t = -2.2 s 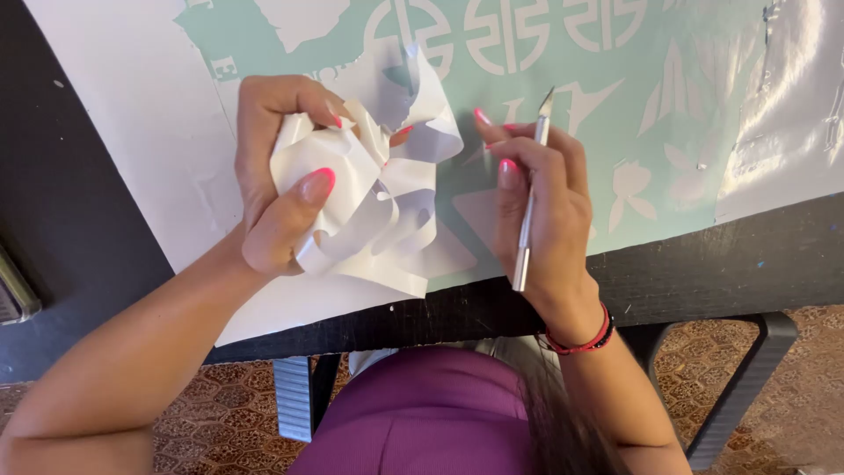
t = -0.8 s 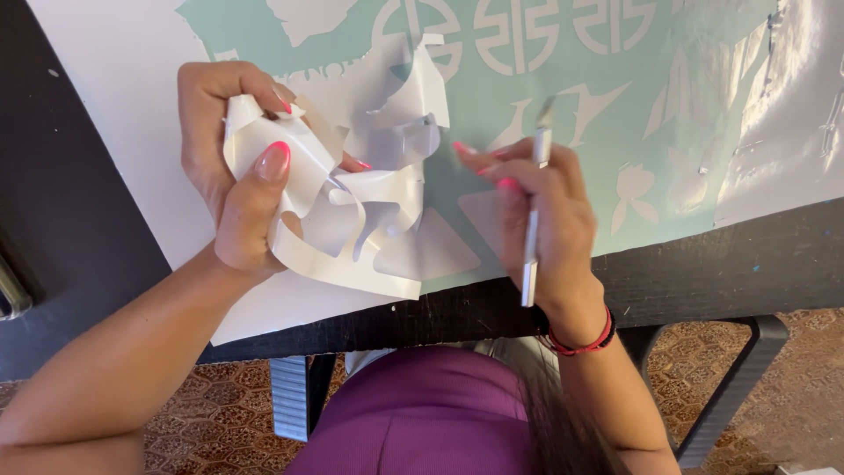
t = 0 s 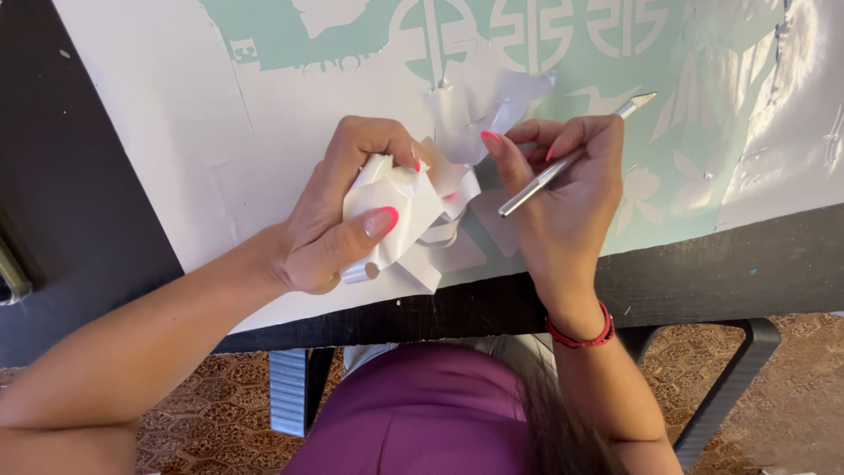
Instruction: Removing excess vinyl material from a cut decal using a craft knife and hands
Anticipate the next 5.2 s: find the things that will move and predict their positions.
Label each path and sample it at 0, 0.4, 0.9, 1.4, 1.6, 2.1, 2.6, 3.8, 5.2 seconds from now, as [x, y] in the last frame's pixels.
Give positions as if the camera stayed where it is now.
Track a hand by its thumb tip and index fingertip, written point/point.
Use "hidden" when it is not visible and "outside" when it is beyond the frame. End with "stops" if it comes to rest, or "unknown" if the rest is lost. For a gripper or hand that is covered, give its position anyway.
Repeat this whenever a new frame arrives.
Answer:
silver craft knife: [575, 156] [579, 162] [577, 158] [599, 162] [622, 155] [559, 158] [557, 157] [562, 163] [561, 151]
crumpled white excess vinyl: [411, 205] [404, 219] [430, 217] [438, 212] [437, 206] [420, 198] [448, 232] [433, 230] [462, 197]
left hand: [386, 219]/[412, 164] [383, 227]/[400, 184] [427, 226]/[451, 185] [442, 236]/[463, 191] [434, 222]/[448, 181] [413, 201]/[432, 168] [429, 346]/[415, 300] [401, 286]/[427, 241] [458, 273]/[479, 249]
right hand: [491, 139]/[558, 151] [505, 141]/[558, 159] [507, 137]/[557, 157] [529, 125]/[577, 159] [564, 117]/[597, 153] [484, 138]/[540, 161] [485, 134]/[536, 163] [493, 147]/[547, 170] [494, 145]/[538, 166]

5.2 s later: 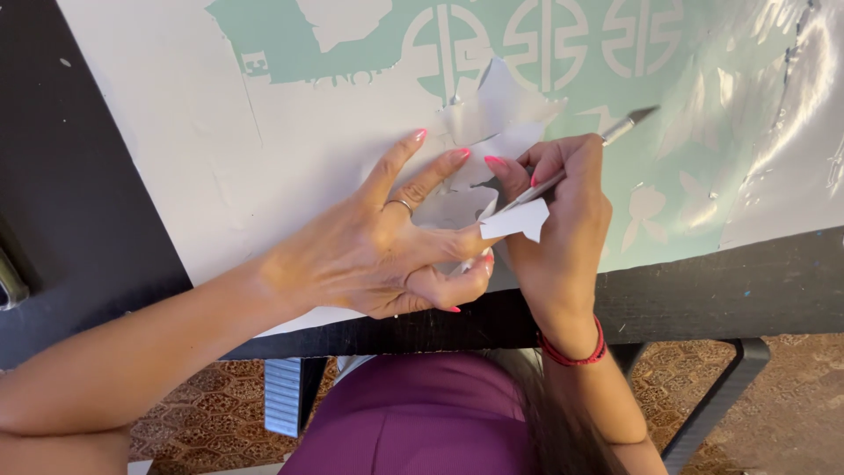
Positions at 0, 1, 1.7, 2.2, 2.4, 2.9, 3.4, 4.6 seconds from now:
silver craft knife: [570, 168] [555, 152] [571, 168] [596, 163] [568, 170] [582, 202] [585, 203] [440, 253]
crumpled white excess vinyl: [468, 211] [455, 202] [463, 199] [462, 193] [362, 211] [319, 183] [305, 173] [398, 188]
left hand: [464, 289]/[484, 265] [455, 281]/[492, 272] [458, 305]/[489, 281] [420, 329]/[466, 279] [298, 216]/[327, 150] [266, 156]/[294, 130] [251, 124]/[285, 104] [403, 131]/[406, 183]
right hand: [501, 159]/[546, 182] [475, 171]/[524, 171] [480, 184]/[515, 191] [526, 191]/[519, 185] [521, 171]/[546, 165] [577, 125]/[590, 173] [582, 146]/[593, 176] [429, 204]/[444, 244]

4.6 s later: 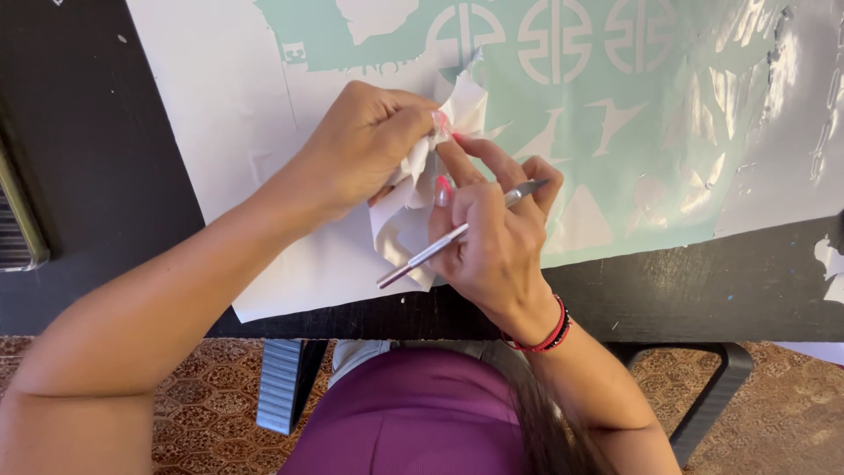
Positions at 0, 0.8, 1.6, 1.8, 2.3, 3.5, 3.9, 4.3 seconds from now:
silver craft knife: [462, 231] [556, 102] [558, 101] [553, 98] [589, 85] [542, 111] stops
left hand: [426, 121]/[428, 168] [441, 123]/[402, 161] [420, 126]/[383, 171] [422, 125]/[386, 172] [419, 126]/[382, 174] [419, 117]/[391, 170] [412, 110]/[412, 158] [403, 111]/[372, 163]
right hand: [451, 185]/[466, 223] [482, 75]/[548, 98] [495, 61]/[555, 89] [492, 62]/[551, 89] [563, 39]/[579, 70] [484, 90]/[540, 101] [485, 93]/[535, 102] [489, 97]/[538, 99]

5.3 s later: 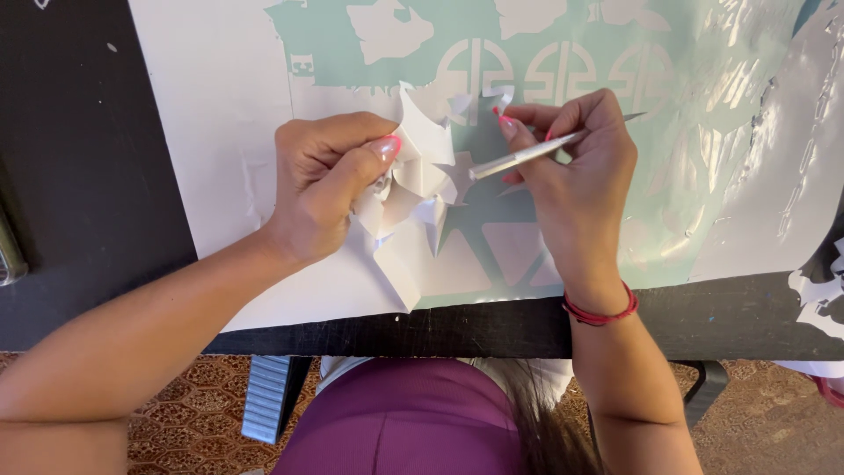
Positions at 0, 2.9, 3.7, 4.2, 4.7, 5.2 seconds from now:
silver craft knife: [554, 145] hidden [582, 167] [568, 184] [573, 172] [572, 141]
crumpled white excess vinyl: [409, 187] [382, 199] [396, 187] stops
left hand: [383, 142]/[353, 191] [367, 159]/[372, 193] [372, 151]/[373, 188] [368, 155]/[366, 184] [368, 154]/[359, 185] [370, 151]/[373, 180]
right hand: [508, 119]/[555, 141] [510, 82]/[540, 94] [564, 141]/[568, 145] [543, 165]/[544, 162] [552, 140]/[545, 159] [549, 143]/[536, 134]

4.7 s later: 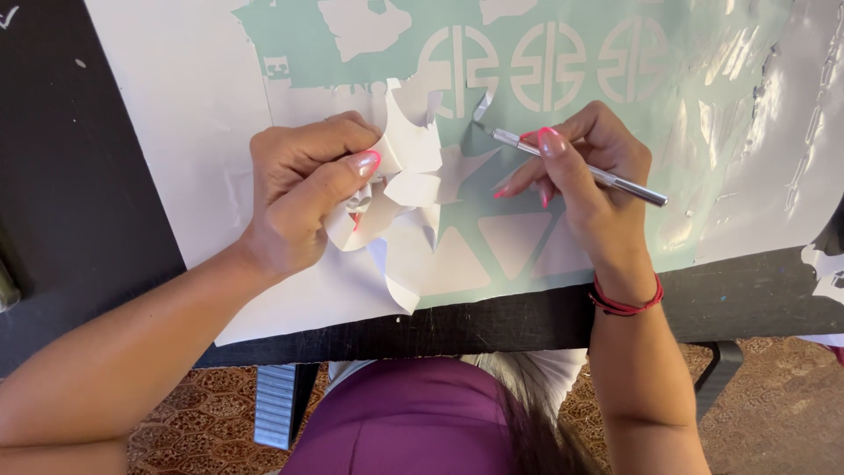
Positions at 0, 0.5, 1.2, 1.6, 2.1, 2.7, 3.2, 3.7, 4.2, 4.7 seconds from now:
silver craft knife: [572, 165] [569, 134] [583, 127] [594, 119] [612, 112] [607, 114] [725, 238] [523, 281] [510, 276] [512, 274]
crumpled white excess vinyl: [392, 187] [391, 187] [377, 181] [366, 177] [368, 186] [364, 201] [360, 190] [379, 184] [377, 184] [367, 186]
left hand: [361, 162]/[355, 194] [363, 159]/[368, 187] [338, 151]/[359, 177] [315, 150]/[348, 173] [309, 168]/[333, 182] [310, 195]/[313, 222] [318, 168]/[337, 187] [344, 142]/[357, 154] [351, 127]/[345, 140] [338, 143]/[339, 155]
right hand: [548, 133]/[543, 153] [546, 138]/[532, 128] [559, 130]/[537, 124] [575, 110]/[548, 118] [595, 95]/[569, 106] [592, 90]/[569, 105] [769, 257]/[718, 174] [502, 260]/[502, 254] [491, 250]/[488, 254] [490, 252]/[492, 246]

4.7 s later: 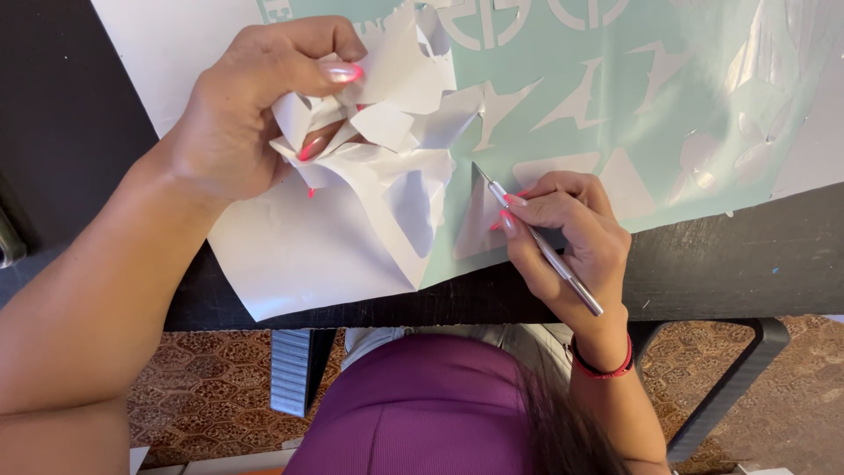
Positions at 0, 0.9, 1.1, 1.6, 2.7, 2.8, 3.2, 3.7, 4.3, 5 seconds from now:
silver craft knife: [538, 239] [538, 246] [531, 248] [528, 247] [532, 262] [531, 263] [525, 253] [540, 263] stops
crumpled white excess vinyl: [376, 135] [362, 142] [377, 148] [349, 128] [356, 139] [356, 141] [358, 141] [362, 142] [315, 120] [309, 120]
left hand: [341, 82]/[345, 99] [313, 92]/[331, 107] [331, 116]/[356, 119] [300, 71]/[324, 68] [312, 75]/[334, 59] [317, 71]/[337, 63] [317, 80]/[337, 67] [330, 89]/[344, 113] [185, 25]/[206, 51] [186, 34]/[211, 102]
right hand: [513, 215]/[516, 208] [511, 231]/[505, 218] [501, 229]/[492, 217] [502, 228]/[496, 225] [499, 247]/[492, 244] [499, 246]/[488, 243] [494, 236]/[491, 239] [500, 245]/[492, 246] [498, 245]/[491, 249] [503, 250]/[493, 248]

